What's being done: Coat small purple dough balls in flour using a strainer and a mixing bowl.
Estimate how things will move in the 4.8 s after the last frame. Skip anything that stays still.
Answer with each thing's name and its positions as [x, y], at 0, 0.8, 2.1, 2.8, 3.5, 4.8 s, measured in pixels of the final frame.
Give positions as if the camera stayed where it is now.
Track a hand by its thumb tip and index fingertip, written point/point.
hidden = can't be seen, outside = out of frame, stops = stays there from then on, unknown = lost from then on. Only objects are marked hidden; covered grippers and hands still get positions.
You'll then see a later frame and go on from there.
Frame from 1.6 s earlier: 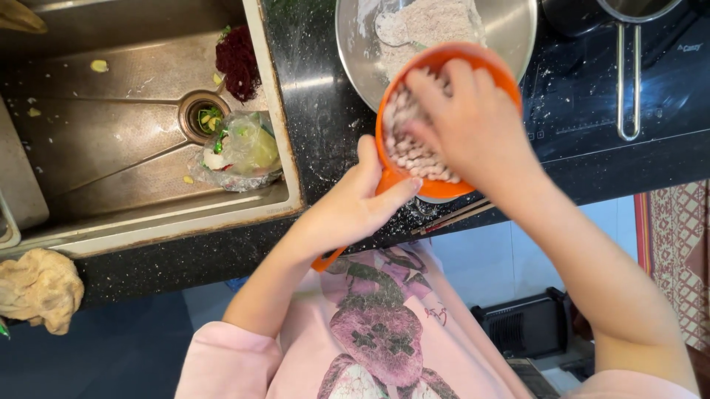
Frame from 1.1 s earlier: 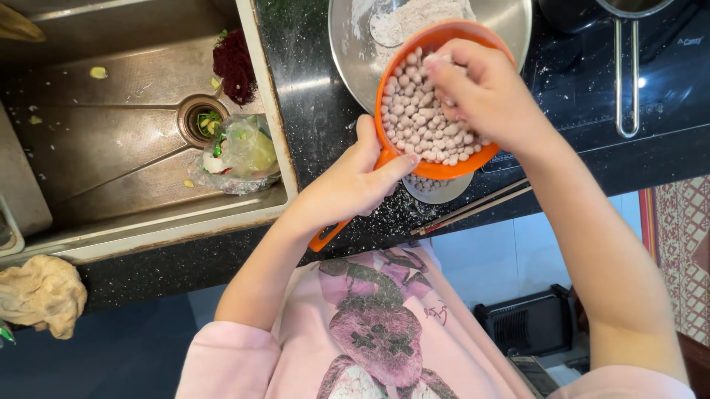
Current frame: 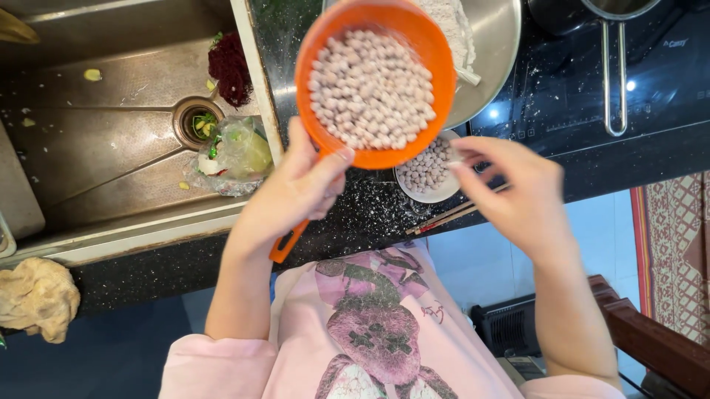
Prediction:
orange plastic strainer: [374, 86] [369, 175] [289, 62] [303, 68] [322, 77] [423, 129]
left hand: [348, 154]/[331, 127] [345, 235]/[333, 194] [276, 138]/[262, 99] [285, 146]/[268, 98] [299, 150]/[295, 113] [399, 181]/[378, 158]
right hand: [449, 176]/[449, 148] [449, 141]/[448, 119] [410, 71]/[408, 68] [466, 21]/[456, 37] [479, 147]/[440, 145] [398, 115]/[396, 93]

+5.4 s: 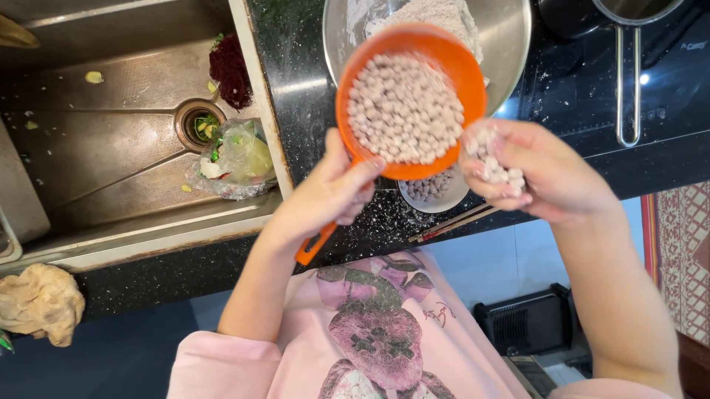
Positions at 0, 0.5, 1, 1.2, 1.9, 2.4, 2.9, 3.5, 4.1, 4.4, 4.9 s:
orange plastic strainer: [409, 104] [385, 76] [393, 88] [428, 115] [440, 134] [450, 144] [428, 117] [388, 84] stops
handful of floured dough balls: [495, 162] [440, 167] hidden hidden hidden hidden hidden hidden hidden hidden hidden
handful of floured dough balls: hidden hidden hidden hidden hidden [449, 133] [493, 161] [442, 168] hidden hidden hidden
left hand: [381, 163]/[363, 143] [357, 132]/[344, 116] [366, 149]/[347, 129] [397, 174]/[375, 144] [408, 194]/[387, 165] [413, 198]/[394, 172] [393, 175]/[377, 144] [356, 147]/[342, 123] [358, 149]/[342, 127] [361, 146]/[350, 114] [357, 150]/[349, 114]
right hand: [494, 141]/[471, 150] [429, 161]/[433, 152] [496, 157]/[483, 149] [447, 166]/[446, 114] [418, 180]/[409, 121] [429, 157]/[425, 135] [486, 163]/[479, 156] [426, 172]/[428, 160] [462, 172]/[456, 154] [504, 84]/[507, 51] [467, 203]/[474, 192]

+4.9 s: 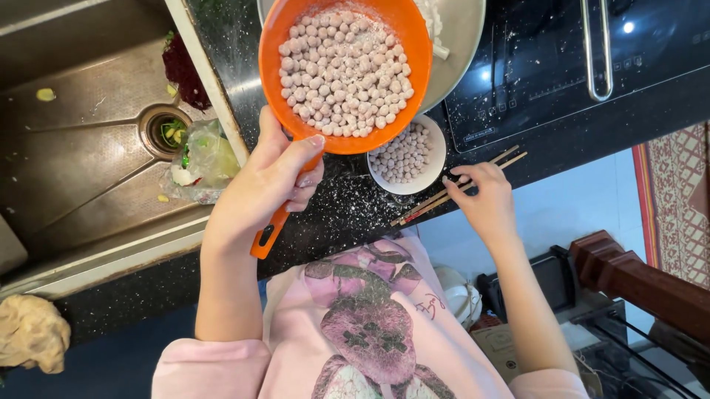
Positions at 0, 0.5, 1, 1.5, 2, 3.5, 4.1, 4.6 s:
orange plastic strainer: [345, 69] [366, 89] [384, 116] [380, 113] [377, 106] [346, 100] [369, 112] [375, 113]
left hand: [320, 144]/[309, 106] [331, 151]/[322, 137] [357, 169]/[336, 164] [354, 167]/[332, 164] [358, 160]/[338, 156] [338, 166]/[316, 159] [359, 171]/[335, 161] [364, 176]/[338, 164]
right hand: [449, 183]/[455, 171] [445, 162]/[451, 147] [368, 149]/[367, 129] [382, 132]/[376, 120] [357, 149]/[336, 125] [425, 169]/[425, 139] [385, 135]/[388, 123] [386, 135]/[392, 128]

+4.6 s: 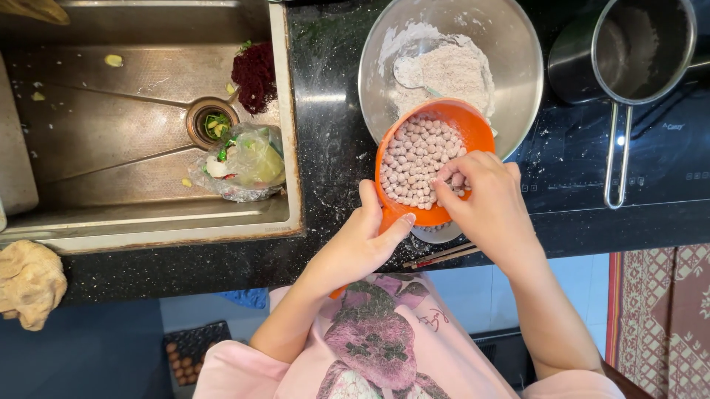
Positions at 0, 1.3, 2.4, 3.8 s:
left hand: [411, 216]/[386, 199] [406, 214]/[381, 197] [405, 203]/[382, 184] [410, 207]/[388, 183]
right hand: [438, 186]/[444, 180] [440, 189]/[446, 178] [400, 183]/[393, 139] [477, 123]/[442, 112]

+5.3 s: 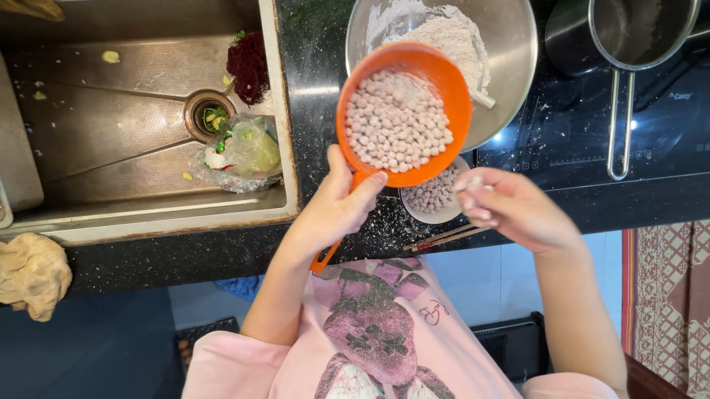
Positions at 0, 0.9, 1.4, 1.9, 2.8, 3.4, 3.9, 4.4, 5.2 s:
orange plastic strainer: [403, 116] [432, 141] [440, 154] [441, 152] [431, 138] [418, 123] [428, 137] [433, 109] [439, 112]
left hand: [382, 177]/[361, 160] [403, 193]/[383, 170] [410, 209]/[392, 189] [411, 204]/[391, 183] [400, 189]/[383, 176] [386, 177]/[374, 164] [359, 153]/[369, 168] [386, 107]/[378, 131] [410, 114]/[383, 126]
right hand: [472, 192]/[456, 192] [442, 191]/[436, 137] [451, 145]/[445, 118] [431, 166]/[419, 149] [468, 123]/[436, 133] [452, 182]/[437, 175] [517, 166]/[502, 158] [519, 157]/[507, 150] [403, 150]/[405, 98]

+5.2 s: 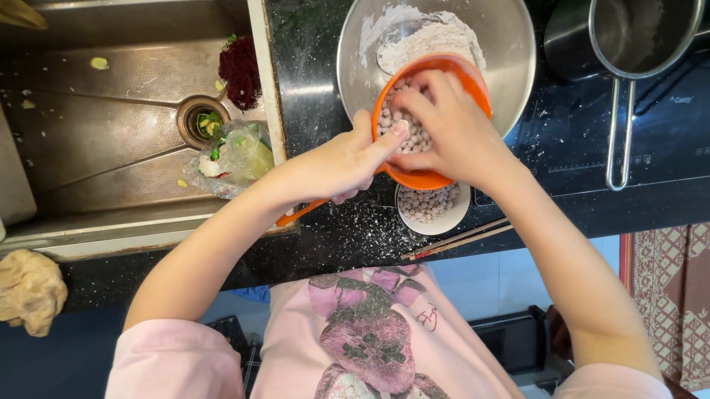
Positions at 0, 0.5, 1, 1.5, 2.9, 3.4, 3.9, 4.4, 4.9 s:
orange plastic strainer: [430, 123] [436, 114] [439, 112] [439, 116] [431, 105] [433, 103] [432, 101] [433, 103] [427, 97]
handful of floured dough balls: hidden hidden [441, 110] [460, 106] hidden hidden hidden hidden hidden
left hand: [401, 127]/[375, 137] [409, 113]/[380, 130] [407, 110]/[384, 127] [408, 111]/[387, 128] [396, 90]/[387, 111] [398, 103]/[377, 117] [395, 106]/[376, 117] [404, 110]/[380, 121] [388, 102]/[370, 114]
right hand: [396, 160]/[396, 109] [396, 138]/[398, 101] [457, 73]/[431, 83] [478, 73]/[451, 60] [442, 113]/[446, 74] [453, 95]/[450, 74] [482, 85]/[480, 80] [470, 103]/[460, 90] [453, 203]/[454, 188]

